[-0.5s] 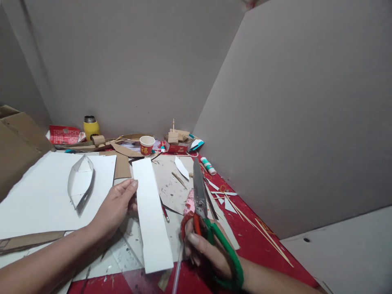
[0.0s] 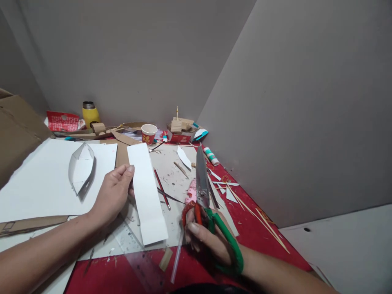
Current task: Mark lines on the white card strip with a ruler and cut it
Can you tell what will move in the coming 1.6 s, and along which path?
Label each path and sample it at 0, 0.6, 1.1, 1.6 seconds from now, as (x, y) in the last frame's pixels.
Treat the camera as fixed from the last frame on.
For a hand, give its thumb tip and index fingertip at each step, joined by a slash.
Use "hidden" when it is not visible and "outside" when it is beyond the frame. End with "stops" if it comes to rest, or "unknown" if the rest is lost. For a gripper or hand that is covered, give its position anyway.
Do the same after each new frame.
white card strip: (147, 194) (154, 199) (153, 201) (149, 206)
scissors with green and red handles: (204, 206) (193, 211) (200, 204) (204, 208)
left hand: (138, 167)/(139, 178) (144, 173)/(144, 183) (146, 176)/(144, 176) (120, 185)/(123, 177)
right hand: (189, 224)/(190, 229) (181, 238)/(186, 242) (188, 225)/(190, 228) (198, 231)/(201, 227)

